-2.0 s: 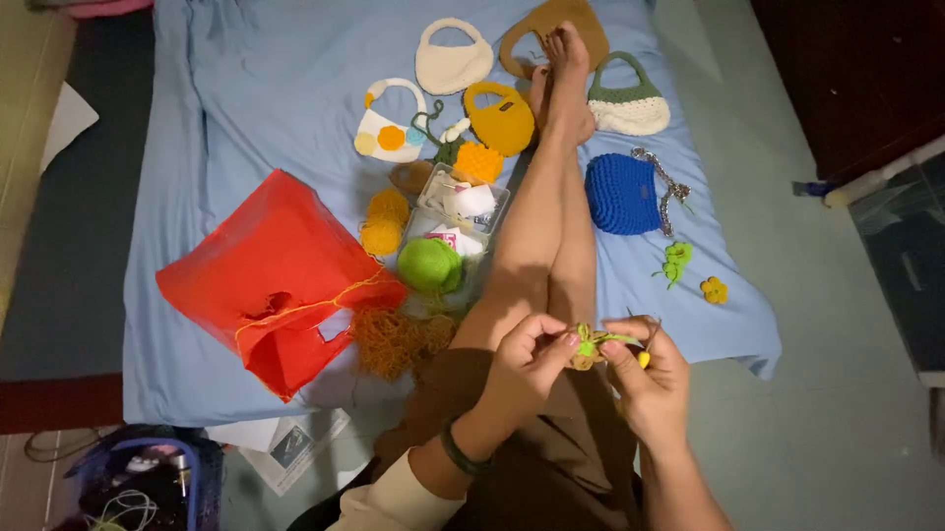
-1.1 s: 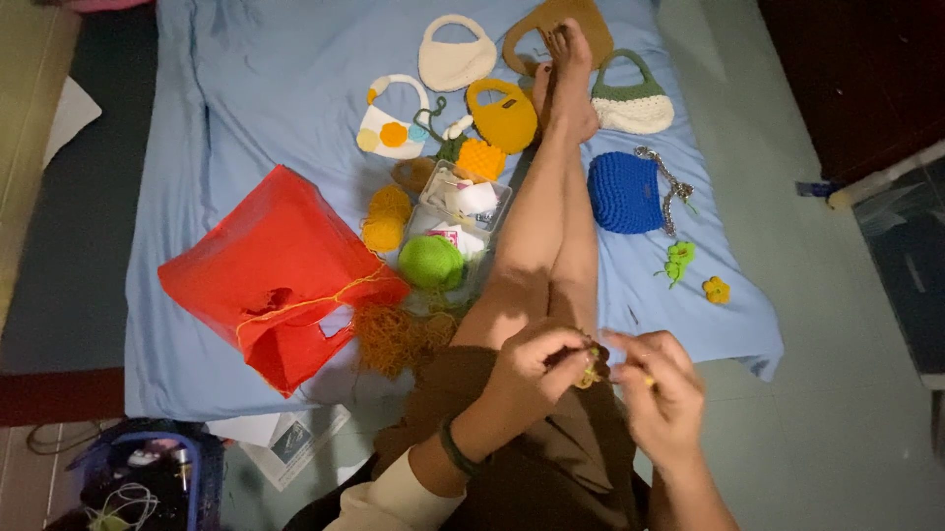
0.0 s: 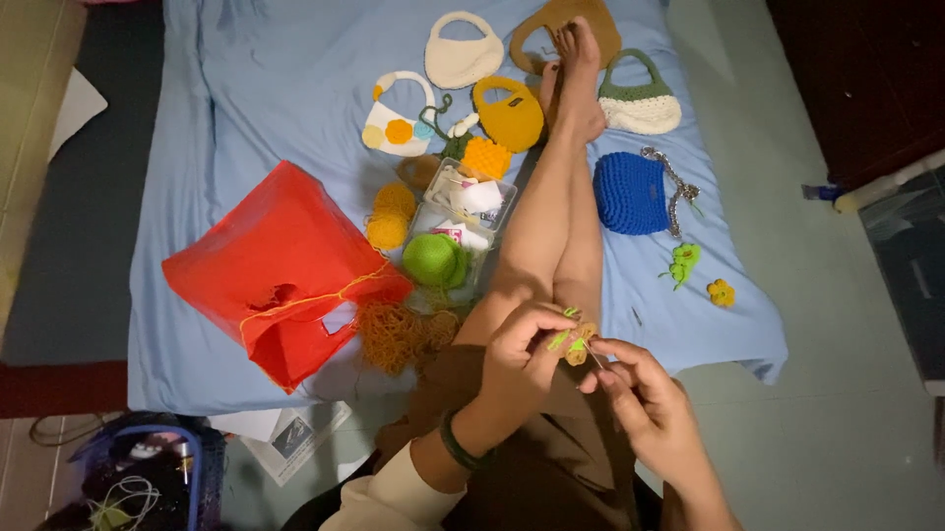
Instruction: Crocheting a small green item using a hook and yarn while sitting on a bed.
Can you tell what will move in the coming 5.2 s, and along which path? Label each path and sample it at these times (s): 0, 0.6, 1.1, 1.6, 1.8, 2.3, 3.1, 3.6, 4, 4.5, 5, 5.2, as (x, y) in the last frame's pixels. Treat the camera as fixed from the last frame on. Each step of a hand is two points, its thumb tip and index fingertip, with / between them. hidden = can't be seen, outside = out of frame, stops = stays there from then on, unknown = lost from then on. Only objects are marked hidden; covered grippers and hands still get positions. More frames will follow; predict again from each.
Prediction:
yellow-handled crochet hook: (614, 382) (611, 383) (609, 391) (612, 396) (612, 397) (614, 401) (613, 402) (610, 397) (609, 394) (620, 397) stops
right hand: (606, 378)/(592, 348) (606, 374)/(595, 351) (609, 371)/(589, 352) (613, 373)/(594, 354) (610, 375)/(594, 359) (606, 381)/(596, 359) (606, 379)/(597, 363) (602, 369)/(595, 354) (603, 364)/(601, 357) (619, 373)/(610, 343) (612, 380)/(593, 328) (616, 382)/(595, 330)

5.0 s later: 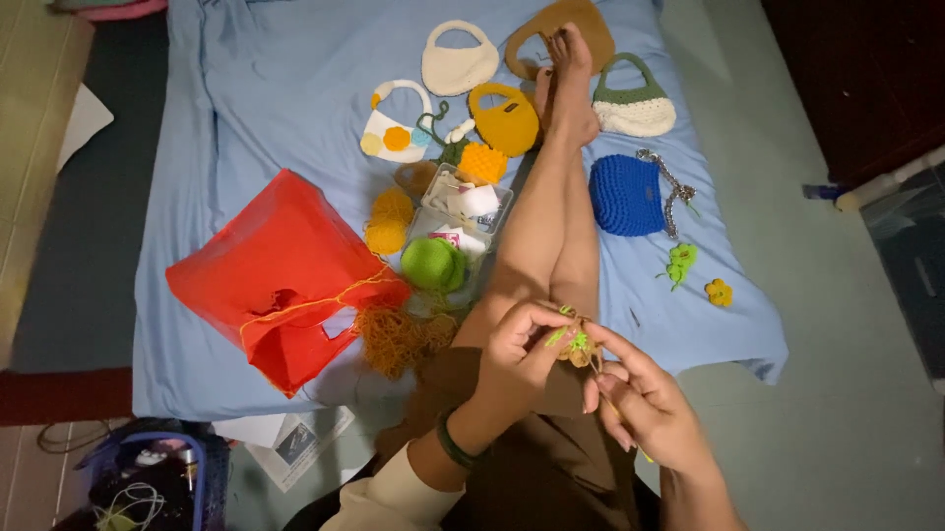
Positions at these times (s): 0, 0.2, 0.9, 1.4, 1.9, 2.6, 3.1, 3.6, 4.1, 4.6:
yellow-handled crochet hook: (610, 395) (613, 400) (611, 399) (608, 398) (605, 391) (603, 392) (603, 392) (603, 394) (605, 398) (628, 376)
left hand: (566, 330)/(568, 327) (566, 333)/(570, 330) (558, 337)/(568, 335) (555, 334)/(568, 333) (557, 335)/(565, 330) (558, 334)/(566, 334) (563, 337)/(568, 335) (569, 341)/(560, 341) (565, 341)/(561, 341) (574, 347)/(576, 345)
right hand: (606, 378)/(587, 327) (610, 380)/(589, 328) (606, 375)/(587, 334) (602, 376)/(585, 333) (596, 380)/(583, 336) (598, 382)/(585, 344) (602, 384)/(588, 347) (599, 389)/(589, 350) (604, 393)/(592, 349) (595, 364)/(599, 360)

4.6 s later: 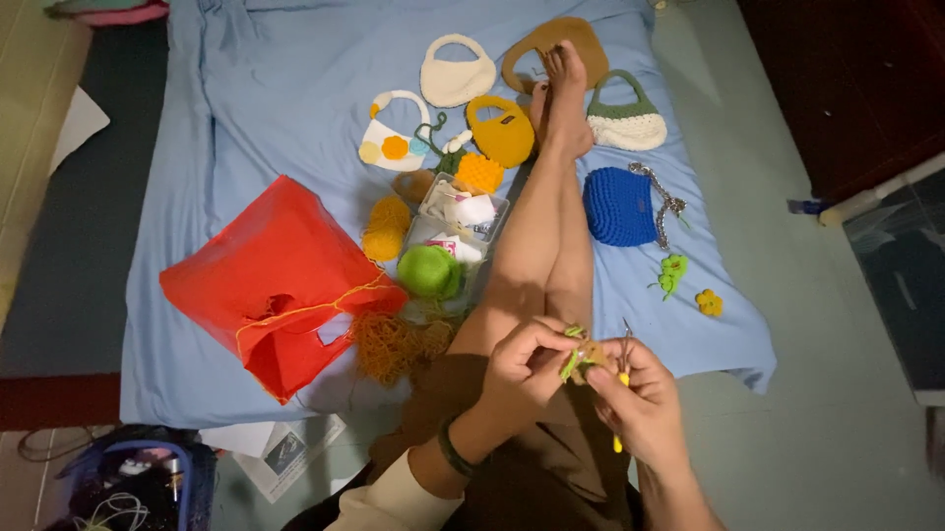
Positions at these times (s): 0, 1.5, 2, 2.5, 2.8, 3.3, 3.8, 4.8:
small tan and green crochet flower: (580, 361) (586, 368) (582, 378) (570, 348) stops
yellow-handled crochet hook: (623, 381) (628, 381) (624, 381) (628, 382) (610, 391) (597, 393) stops
left hand: (571, 352)/(573, 350) (576, 364)/(574, 352) (576, 363)/(574, 335) (559, 350)/(553, 313) (555, 342)/(546, 313) (560, 349)/(551, 317) stops
right hand: (592, 369)/(594, 365) (604, 361)/(606, 375) (599, 369)/(596, 379) (624, 362)/(628, 364) (604, 386)/(596, 356) (587, 386)/(583, 347) stops

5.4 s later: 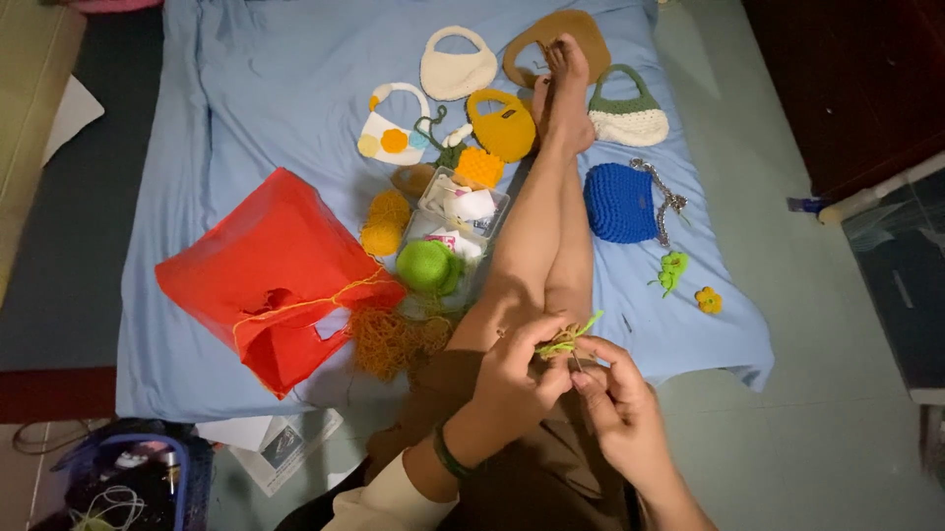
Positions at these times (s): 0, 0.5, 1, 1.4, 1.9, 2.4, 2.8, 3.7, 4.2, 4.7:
small tan and green crochet flower: (563, 347) (560, 344) (560, 343) (559, 341) (565, 345) (571, 355) (576, 355) (575, 363) (565, 351) (572, 357)
left hand: (556, 357)/(559, 320) (559, 352)/(555, 307) (557, 350)/(555, 307) (553, 350)/(553, 302) (554, 343)/(558, 309) (560, 337)/(556, 305) (565, 337)/(575, 324) (579, 341)/(587, 341) (581, 321)/(578, 326) (574, 335)/(588, 328)
right hand: (580, 377)/(574, 344) (577, 375)/(573, 344) (577, 370)/(573, 340) (575, 372)/(576, 341) (580, 374)/(576, 346) (580, 377)/(583, 352) (585, 383)/(590, 351) (588, 384)/(596, 332) (582, 382)/(577, 347) (582, 372)/(585, 348)

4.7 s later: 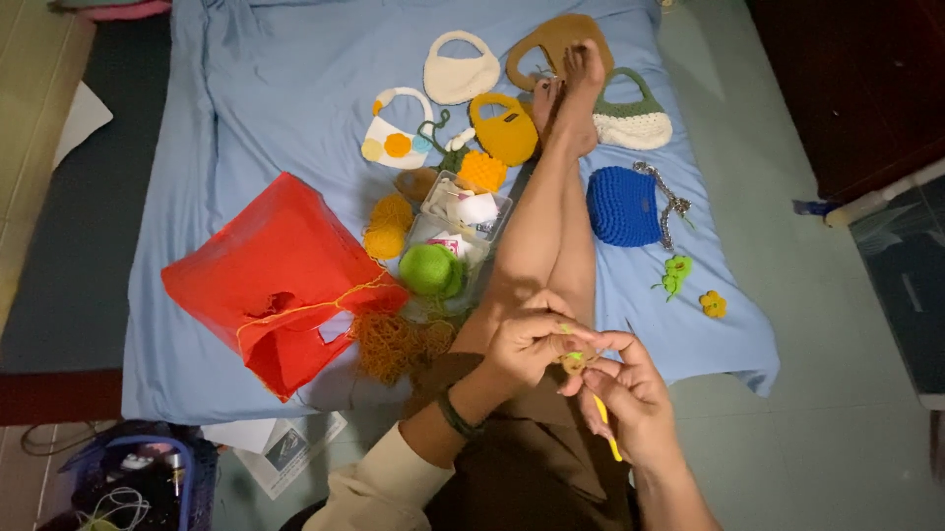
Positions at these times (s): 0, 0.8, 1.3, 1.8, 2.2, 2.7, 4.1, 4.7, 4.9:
small tan and green crochet flower: (576, 358) (571, 356) (569, 367) (566, 368) (572, 378) (587, 371) (598, 369) (587, 348) (582, 350)
yellow-handled crochet hook: (598, 400) (590, 387) (595, 396) (598, 404) (599, 429) (627, 389) (640, 384) (606, 395) (605, 396)
left hand: (578, 337)/(592, 329) (575, 326)/(579, 332) (582, 333)/(581, 339) (580, 332)/(588, 332) (585, 339)/(592, 334) (587, 341)/(591, 327) (601, 370)/(603, 369) (568, 340)/(583, 336) (564, 339)/(580, 338)
right hand: (586, 374)/(589, 350) (595, 381)/(606, 360) (600, 393)/(614, 367) (600, 400)/(601, 377) (597, 422)/(612, 432) (606, 366)/(601, 360) (626, 361)/(620, 354) (603, 397)/(599, 358) (601, 396)/(595, 362)

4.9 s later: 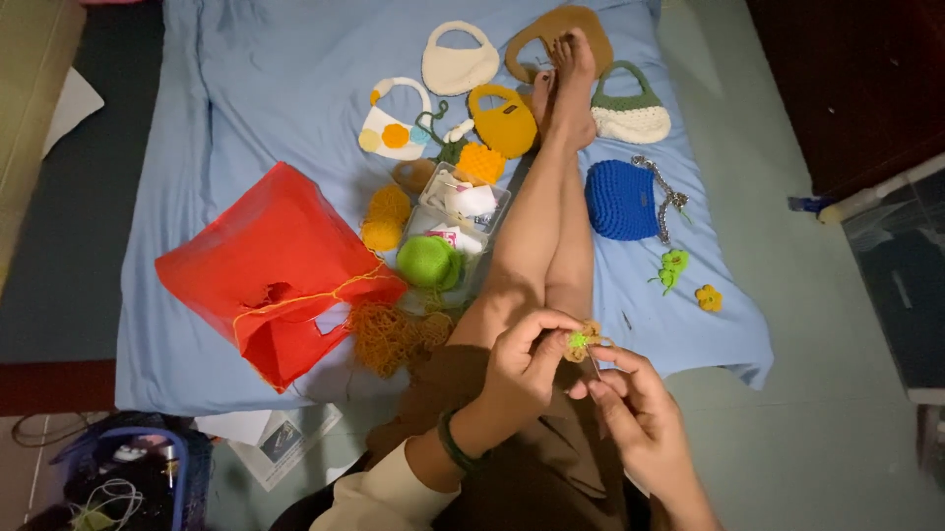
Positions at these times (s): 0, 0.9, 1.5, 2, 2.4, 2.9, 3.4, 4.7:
right hand: (598, 389)/(592, 355) (599, 386)/(586, 362) (599, 387)/(587, 355) (598, 385)/(583, 357) (598, 381)/(586, 351) (589, 374)/(582, 348) (587, 374)/(581, 350) (595, 377)/(591, 377)

